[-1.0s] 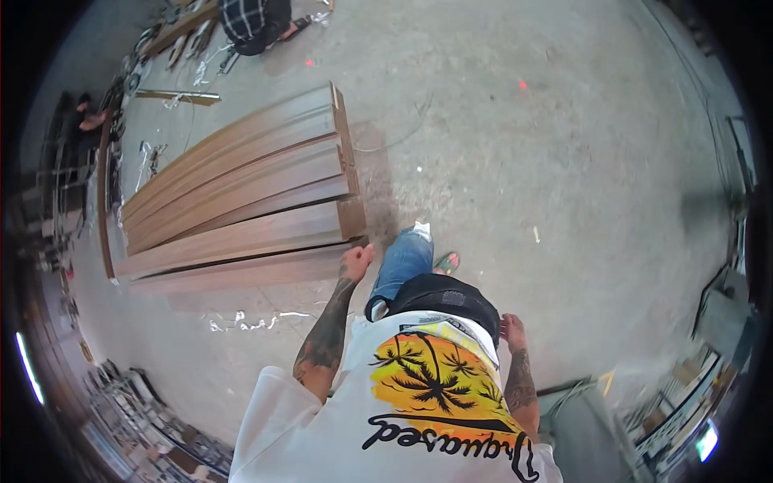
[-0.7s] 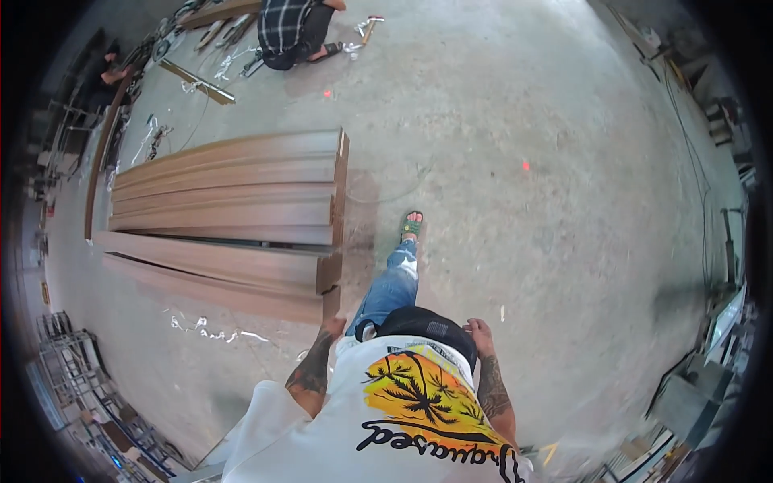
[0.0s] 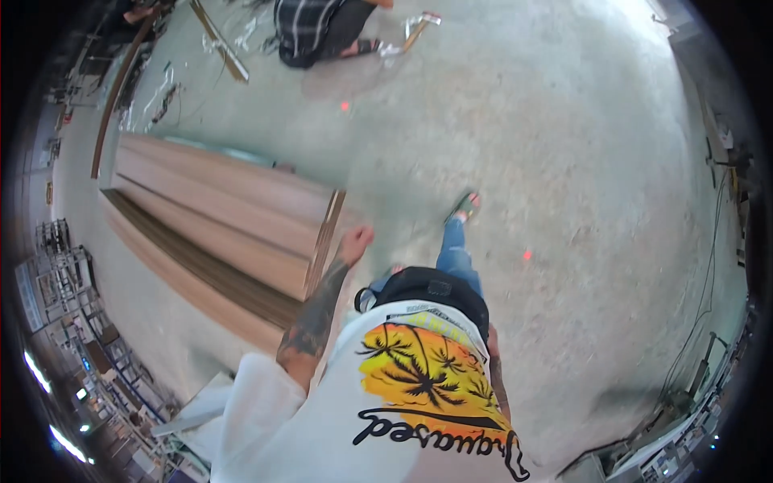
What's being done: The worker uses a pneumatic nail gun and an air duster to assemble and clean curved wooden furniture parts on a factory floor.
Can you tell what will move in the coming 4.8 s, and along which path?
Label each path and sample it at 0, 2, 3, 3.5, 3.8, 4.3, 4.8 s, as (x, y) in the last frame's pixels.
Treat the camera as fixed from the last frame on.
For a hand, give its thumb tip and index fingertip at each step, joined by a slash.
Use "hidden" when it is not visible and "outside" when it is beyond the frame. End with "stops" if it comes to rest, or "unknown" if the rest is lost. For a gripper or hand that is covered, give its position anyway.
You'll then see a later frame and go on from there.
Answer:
left hand: (372, 232)/(374, 236) outside outside outside outside outside outside
right hand: (485, 323)/(478, 325) outside outside outside outside outside outside

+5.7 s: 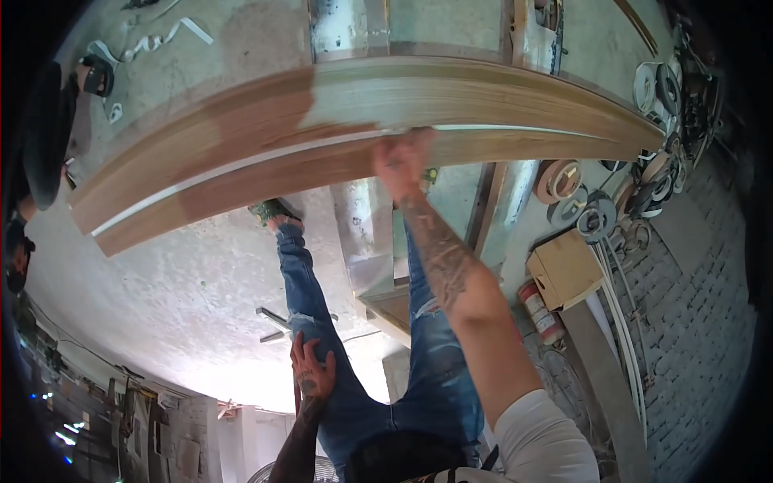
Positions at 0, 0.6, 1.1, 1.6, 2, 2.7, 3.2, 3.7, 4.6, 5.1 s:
left hand: (327, 358)/(313, 344) (318, 355)/(301, 343) (315, 341)/(296, 330) (312, 333)/(291, 314) (199, 319)/(202, 305) (181, 344)/(193, 331) (179, 345)/(200, 338) (120, 365)/(146, 364) unknown
right hand: (374, 151)/(390, 134) (325, 165)/(350, 137) (300, 225)/(302, 207) (489, 269)/(491, 270) (495, 288)/(490, 281) unknown

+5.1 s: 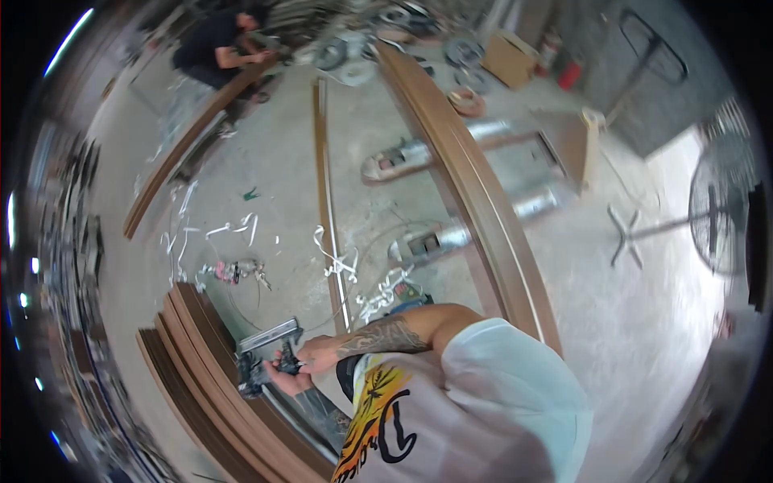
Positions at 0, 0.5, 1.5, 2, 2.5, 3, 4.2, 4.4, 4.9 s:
black and silver pneumatic nail gun: (266, 357) (218, 268) (189, 304) (142, 273) (146, 245) (125, 244) (128, 254) stops
thin air hose with metal coupler: (304, 363) (309, 286) (223, 330) (221, 312) (227, 286) (226, 286) (195, 283) stops
left hand: (263, 360)/(276, 363) (199, 273)/(212, 282) (199, 305)/(206, 317) (158, 282)/(164, 286) (162, 253)/(170, 263) (143, 254)/(150, 258) (150, 268)/(154, 273) stops
right hand: (307, 372)/(310, 363) (244, 309)/(249, 303) (223, 337)/(233, 333) (194, 311)/(199, 309) (201, 276)/(208, 278) (202, 275)/(205, 277) (190, 286)/(196, 285) stops

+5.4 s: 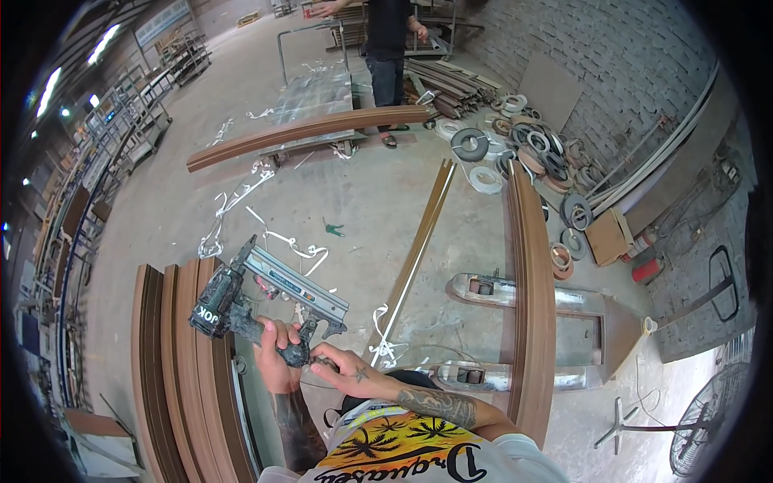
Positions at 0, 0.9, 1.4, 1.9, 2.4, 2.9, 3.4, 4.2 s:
black and silver pneumatic nail gun: (262, 304) (274, 328) (268, 327) (251, 331) (242, 341) (237, 336) (189, 317) (330, 395)
thin air hose with metal coupler: (319, 361) (345, 359) (335, 360) (340, 361) (335, 364) (331, 360) (354, 332) (480, 481)
left hand: (269, 324)/(273, 328) (293, 321)/(300, 328) (290, 317)/(295, 324) (294, 308)/(301, 319) (287, 309)/(295, 320) (279, 305)/(287, 316) (214, 307)/(217, 320) (335, 413)/(330, 415)
right hand: (316, 369)/(316, 363) (340, 363)/(341, 365) (334, 360)/(337, 369) (338, 348)/(331, 363) (328, 349)/(330, 364) (322, 345)/(325, 360) (354, 333)/(358, 339) (453, 449)/(454, 452)

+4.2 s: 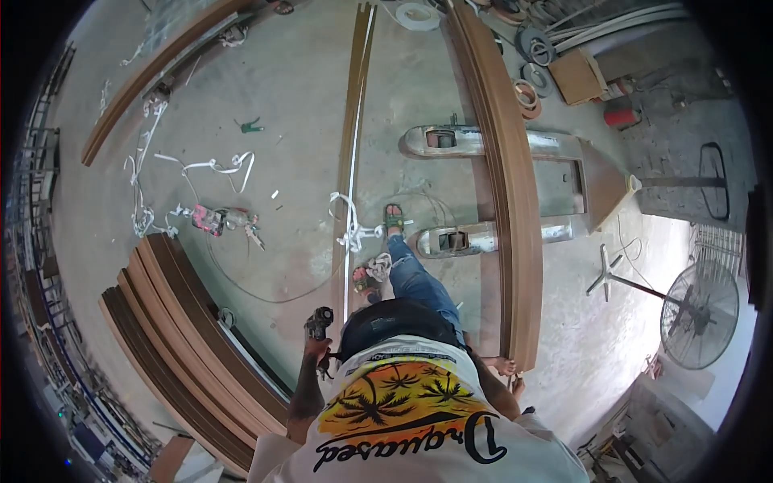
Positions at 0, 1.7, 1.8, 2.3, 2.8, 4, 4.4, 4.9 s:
black and silver pneumatic nail gun: (319, 332) (253, 178) (255, 182) (247, 170) stops
green air duster gun: (250, 127) (250, 127) (250, 127) (250, 127) (256, 134) (227, 87) (174, 81) (165, 81)
thin air hose with metal coupler: (489, 360) (417, 207) (404, 204) (351, 170) (313, 232) (225, 207) (196, 176) (218, 170)
left hand: (331, 340)/(327, 344) (269, 185)/(262, 187) (272, 187)/(264, 189) (262, 152)/(257, 157) (260, 141)/(261, 146) (218, 97)/(220, 118) (167, 97)/(177, 116) (157, 91)/(165, 106)
right hand: (455, 331)/(456, 332) (401, 273)/(408, 278) (396, 251)/(395, 257) (323, 197)/(325, 204) (317, 230)/(320, 237) (216, 217)/(229, 211) (190, 184)/(204, 167) (216, 165)/(219, 155)

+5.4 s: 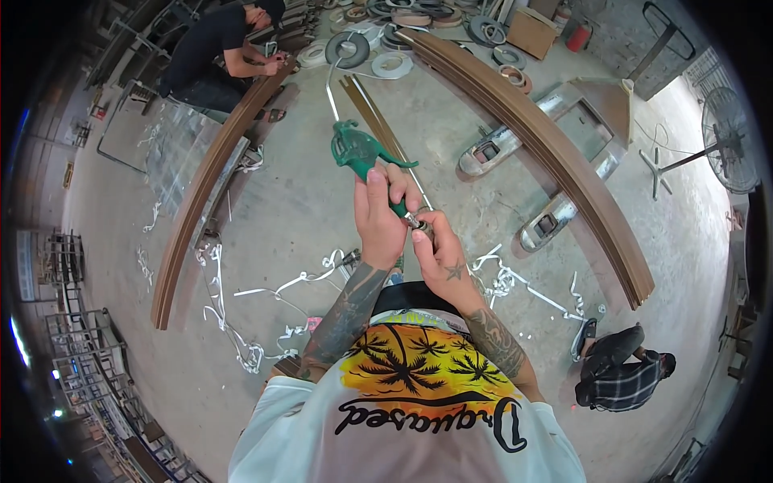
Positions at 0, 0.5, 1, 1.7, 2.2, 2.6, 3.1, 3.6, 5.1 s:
green air duster gun: (360, 153) (388, 155) (393, 146) (389, 177) (401, 171) (398, 182) (410, 197) (385, 184) (395, 167)
thin air hose with metal coupler: (423, 229) (429, 232) (439, 222) (450, 243) (460, 258) (441, 260) (442, 268) (431, 249) (447, 241)
left hand: (373, 169)/(389, 185) (403, 178)/(412, 191) (406, 164)/(418, 186) (380, 178)/(401, 190) (387, 173)/(414, 181) (379, 162)/(411, 161) (409, 185)/(436, 183) (380, 170)/(409, 169) (384, 149)/(410, 146)
right hand: (417, 235)/(418, 224) (420, 237)/(428, 220) (432, 231)/(436, 191) (445, 250)/(448, 241) (452, 259)/(458, 247) (430, 264)/(440, 252) (430, 271)/(440, 256) (417, 259)/(420, 232) (433, 238)/(438, 230)

